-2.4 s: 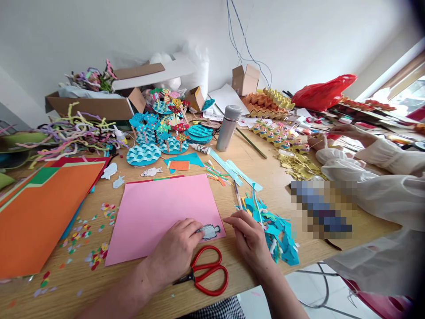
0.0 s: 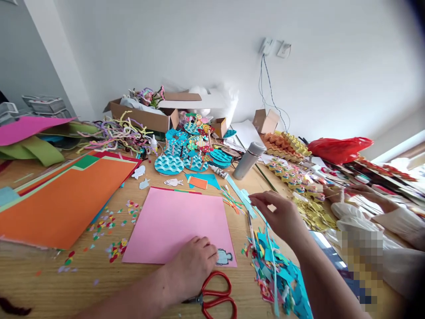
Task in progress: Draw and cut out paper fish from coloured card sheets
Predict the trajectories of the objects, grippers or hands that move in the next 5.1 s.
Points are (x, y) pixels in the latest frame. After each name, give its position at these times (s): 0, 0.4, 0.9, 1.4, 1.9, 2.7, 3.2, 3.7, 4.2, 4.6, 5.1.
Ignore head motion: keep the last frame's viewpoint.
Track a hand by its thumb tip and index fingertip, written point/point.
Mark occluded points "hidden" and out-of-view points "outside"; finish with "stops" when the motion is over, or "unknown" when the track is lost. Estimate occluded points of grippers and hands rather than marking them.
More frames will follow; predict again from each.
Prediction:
white pen with black tip: (251, 229) (253, 228) (280, 258) (252, 278) (251, 272) (251, 272) (252, 271) (273, 280) (240, 236) (236, 235) (229, 235)
left hand: (213, 272)/(217, 265) (215, 268)/(220, 264) (215, 271)/(220, 267) (215, 268)/(221, 264) (215, 268)/(221, 264) (215, 268)/(221, 264) (216, 269)/(222, 263) (212, 271)/(221, 263) (225, 285)/(221, 272) (222, 293)/(222, 264) (220, 293)/(222, 262)
right hand: (252, 200)/(247, 202) (255, 224)/(250, 214) (266, 244)/(265, 237) (245, 260)/(237, 252) (246, 259)/(238, 252) (246, 258)/(239, 252) (245, 258)/(239, 252) (257, 257)/(250, 243) (230, 231)/(231, 235) (228, 230)/(227, 242) (221, 230)/(223, 244)

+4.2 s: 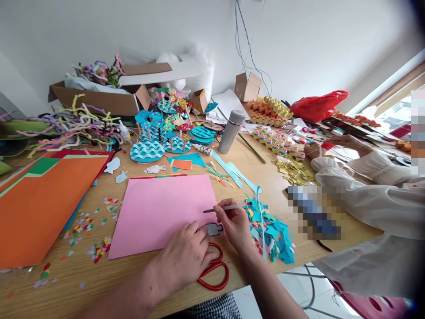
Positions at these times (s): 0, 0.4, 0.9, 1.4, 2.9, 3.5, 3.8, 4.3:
white pen with black tip: (225, 208) (221, 209) (214, 210) (213, 211) (215, 208) stops
left hand: (215, 254)/(211, 243) (213, 262)/(212, 236) (211, 262)/(211, 235) (210, 262)/(211, 236) (209, 258)/(209, 242) (207, 255)/(206, 247) (206, 254)/(206, 246) (210, 251)/(209, 246)
right hand: (215, 206)/(217, 209) (213, 206)/(213, 216) (206, 207)/(209, 220) (204, 209)/(208, 221) (205, 208)/(208, 218) (206, 207)/(209, 218) stops

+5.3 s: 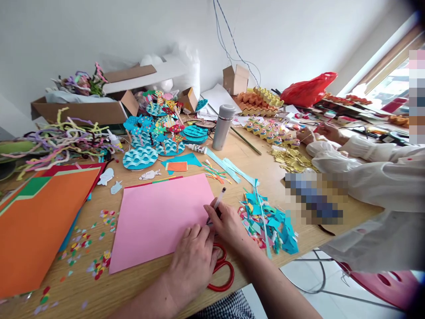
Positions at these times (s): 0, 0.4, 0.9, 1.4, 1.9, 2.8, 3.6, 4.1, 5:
white pen with black tip: (216, 205) (218, 204) (220, 203) (220, 202) (222, 202) (223, 202) (224, 201) (225, 201) (231, 209)
left hand: (215, 248)/(215, 237) (215, 247)/(215, 237) (214, 247)/(214, 232) (216, 246)/(215, 232) (217, 245)/(217, 229) stops
right hand: (207, 207)/(212, 217) (208, 206)/(213, 216) (210, 204)/(215, 215) (210, 205)/(214, 214) (212, 204)/(216, 215) (214, 203)/(217, 214) (215, 203)/(220, 214) (217, 202)/(221, 212) (222, 206)/(226, 216)

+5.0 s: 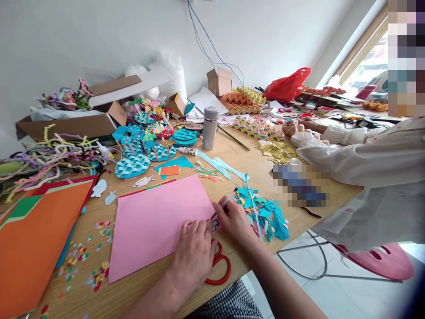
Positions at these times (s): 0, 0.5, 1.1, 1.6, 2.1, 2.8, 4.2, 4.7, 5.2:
white pen with black tip: (223, 205) (223, 205) (224, 204) (225, 204) (225, 204) (226, 203) (230, 209) (232, 213) (235, 222)
left hand: (213, 238)/(213, 224) (213, 238)/(213, 224) (213, 238)/(214, 223) (213, 238)/(214, 224) (214, 240)/(215, 225) (214, 239)/(215, 226) (217, 237)/(219, 224) (207, 231)/(218, 224) (209, 230)/(218, 225)
right hand: (214, 203)/(218, 212) (214, 203)/(219, 213) (215, 204)/(219, 213) (215, 204)/(220, 215) (214, 205)/(220, 215) (216, 204)/(222, 214) (223, 205)/(226, 216) (223, 210)/(226, 221) (225, 215)/(227, 225)

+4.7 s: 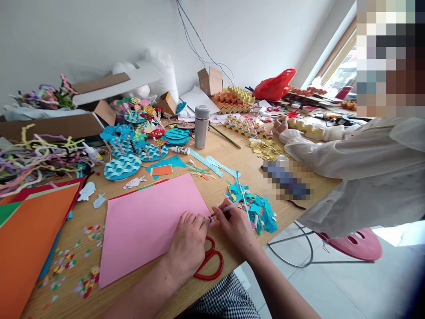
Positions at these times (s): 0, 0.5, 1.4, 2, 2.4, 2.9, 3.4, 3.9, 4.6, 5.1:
white pen with black tip: (224, 210) (227, 218) (229, 226) (229, 227) (228, 226) (232, 226) (232, 224) (229, 225) stops
right hand: (215, 207)/(218, 218) (217, 212)/(219, 221) (217, 219)/(221, 229) (215, 220)/(220, 230) (214, 221)/(219, 230) (219, 219)/(222, 229) (218, 218)/(222, 228) (215, 219)/(219, 229) stops

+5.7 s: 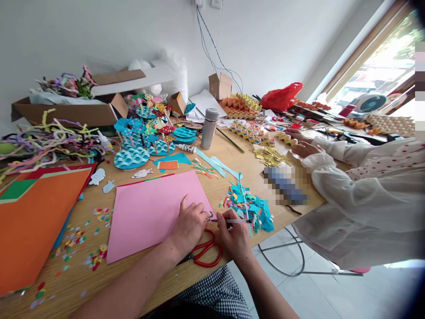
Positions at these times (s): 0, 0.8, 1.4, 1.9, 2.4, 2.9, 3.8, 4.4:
white pen with black tip: (230, 222) (222, 223) (217, 224) (219, 223) (216, 220) (217, 220) (218, 219) (220, 218)
right hand: (218, 215)/(221, 225) (210, 218)/(211, 226) (205, 221)/(205, 227) (208, 218)/(209, 227) (204, 216)/(207, 224) (206, 216)/(209, 225) (208, 214)/(211, 224) (210, 212)/(215, 223)

